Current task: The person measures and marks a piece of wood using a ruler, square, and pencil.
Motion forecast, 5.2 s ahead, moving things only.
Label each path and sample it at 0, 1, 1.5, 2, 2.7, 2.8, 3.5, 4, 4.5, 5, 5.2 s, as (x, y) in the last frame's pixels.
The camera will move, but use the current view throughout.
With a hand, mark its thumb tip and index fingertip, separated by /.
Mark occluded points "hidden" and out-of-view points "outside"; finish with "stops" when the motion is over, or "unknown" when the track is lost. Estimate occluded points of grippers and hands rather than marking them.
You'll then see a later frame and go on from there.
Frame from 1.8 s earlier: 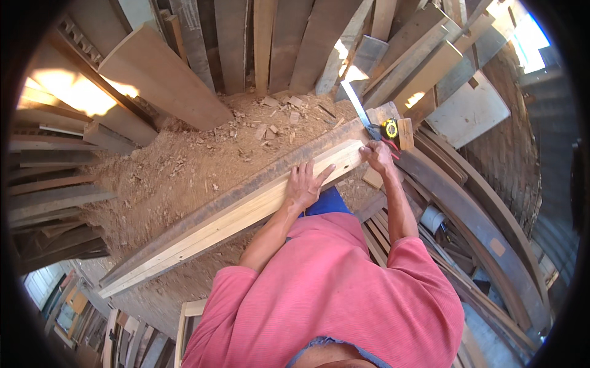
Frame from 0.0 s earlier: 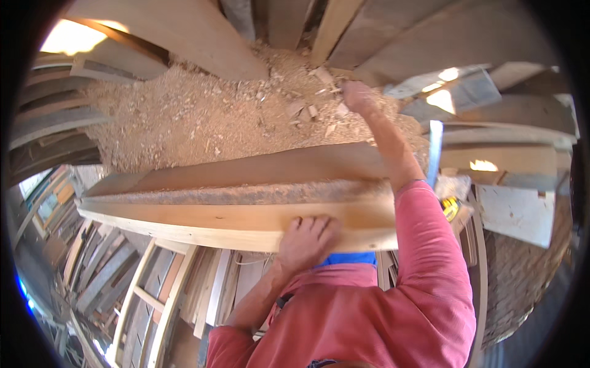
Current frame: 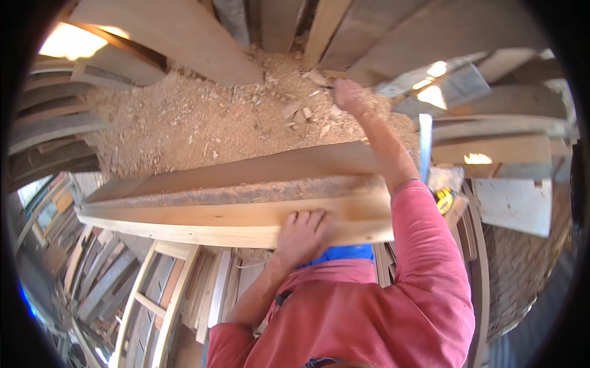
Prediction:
metal try square with dark handle: (425, 159) (417, 133) (392, 204) (420, 257) (169, 175) (167, 197) (114, 201) (95, 215) (102, 250) (92, 207) (95, 201)
black marking pen: (329, 86) (416, 194) (412, 240) (404, 286) (160, 248) (139, 252) (101, 233) (87, 241) (86, 256) (74, 212) (77, 204)
left hand: (328, 238)/(330, 212) (264, 219)/(282, 212) (271, 217)/(284, 208) (238, 227)/(238, 215) (226, 233)/(213, 222) (227, 238)/(228, 232) (187, 239)/(189, 234) (150, 238)/(152, 232) (107, 238)/(105, 233) (93, 223)/(90, 216) (86, 218)/(82, 214)
right hand: (333, 90)/(336, 86) (401, 186)/(405, 192) (374, 226)/(371, 228) (400, 275)/(403, 273) (173, 237)/(181, 222) (152, 240)/(157, 231) (109, 226)/(111, 220) (92, 235)/(94, 230) (91, 250)/(91, 249) (79, 209)/(80, 206) (81, 200)/(83, 198)

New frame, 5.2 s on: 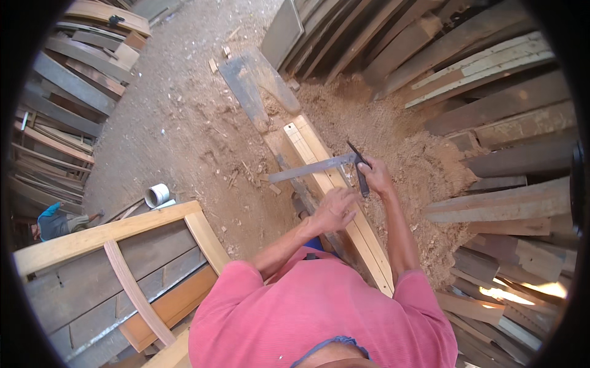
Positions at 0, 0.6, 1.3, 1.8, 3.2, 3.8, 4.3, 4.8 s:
metal try square with dark handle: (323, 166) (289, 155) (285, 157) stops
black marking pen: (359, 155) (324, 134) (326, 132) (326, 133) (348, 115) (338, 120) (318, 124) (311, 124)
left hand: (353, 212)/(359, 197) (343, 169)/(329, 134) (340, 170)/(326, 136) (339, 168)/(325, 135) (344, 167)/(338, 149) stops
right hand: (359, 166)/(359, 167) (325, 143)/(326, 145) (324, 141)/(322, 143) (324, 141)/(322, 143) (337, 120)/(336, 122) (328, 123)/(328, 123) (311, 129)/(313, 129) (303, 128)/(303, 128)

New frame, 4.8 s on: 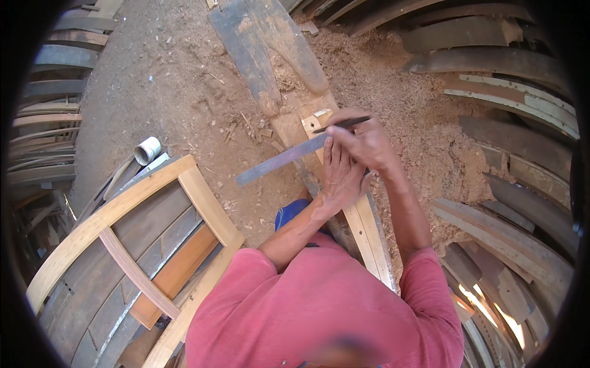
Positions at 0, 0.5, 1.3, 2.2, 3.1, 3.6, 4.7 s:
metal try square with dark handle: (300, 151) (301, 150) (299, 152) (307, 161) (304, 159) (304, 159) (378, 129)
black marking pen: (343, 124) (363, 115) (328, 131) (360, 143) (357, 138) (390, 126) (423, 166)
right hand: (331, 130)/(331, 128) (350, 123)/(349, 119) (320, 140)/(319, 135) (357, 153)/(353, 151) (355, 149)/(350, 145) (378, 128)/(375, 126) (408, 159)/(392, 151)

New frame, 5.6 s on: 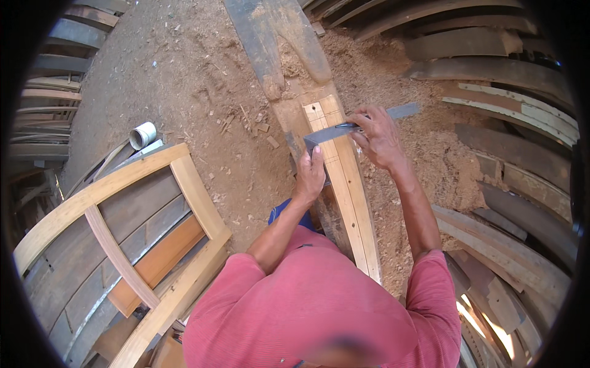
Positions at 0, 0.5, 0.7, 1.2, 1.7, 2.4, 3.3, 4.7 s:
metal try square with dark handle: (345, 129) (345, 128) (346, 128) (345, 129) (343, 125) (340, 121) (340, 120) (341, 164)
black marking pen: (351, 124) (363, 116) (383, 113) (358, 114) (356, 106) (344, 115) (343, 106) (390, 168)
left hand: (318, 148)/(322, 143) (316, 148)/(323, 145) (316, 148)/(323, 146) (317, 149)/(321, 146) (316, 145)/(322, 143) (313, 139)/(324, 137) (315, 138)/(321, 135) (371, 218)/(375, 189)
right hand: (355, 135)/(352, 120) (358, 123)/(360, 114) (369, 115)/(368, 113) (349, 117)/(349, 118) (356, 114)/(354, 108) (349, 125)/(347, 113) (334, 107)/(335, 108) (377, 175)/(378, 170)

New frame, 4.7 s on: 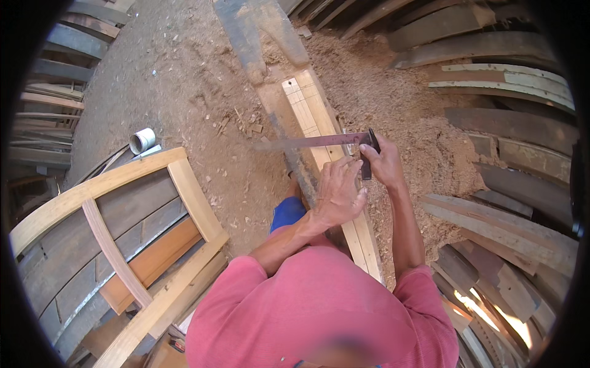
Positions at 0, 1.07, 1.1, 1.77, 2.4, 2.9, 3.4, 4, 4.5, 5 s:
metal try square with dark handle: (324, 141) (297, 146) stops
black marking pen: (374, 141) (349, 133) (349, 133) (349, 132) (349, 135) (349, 133) (349, 132) (376, 112) (344, 116) (330, 118)
left hand: (359, 192)/(357, 157) (357, 175)/(344, 136) stops
right hand: (362, 148)/(362, 144) (341, 138)/(339, 135) (341, 138)/(339, 135) (342, 138)/(338, 134) (342, 141)/(339, 138) (343, 137)/(339, 134) (344, 137)/(339, 134) (367, 115)/(364, 111) (338, 118)/(339, 114) (325, 123)/(324, 119)

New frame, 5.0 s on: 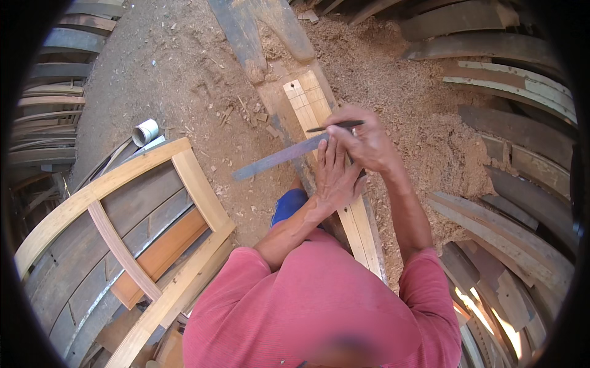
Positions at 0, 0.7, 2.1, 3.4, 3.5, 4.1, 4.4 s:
black marking pen: (336, 126) (356, 132) (357, 133) (368, 121) (363, 122) (367, 119) (358, 130)
right hand: (331, 132)/(330, 127) (351, 143)/(349, 141) (354, 144)/(350, 144) (357, 123)/(357, 121) (354, 126)/(353, 123) (363, 123)/(363, 119) (349, 137)/(349, 143)

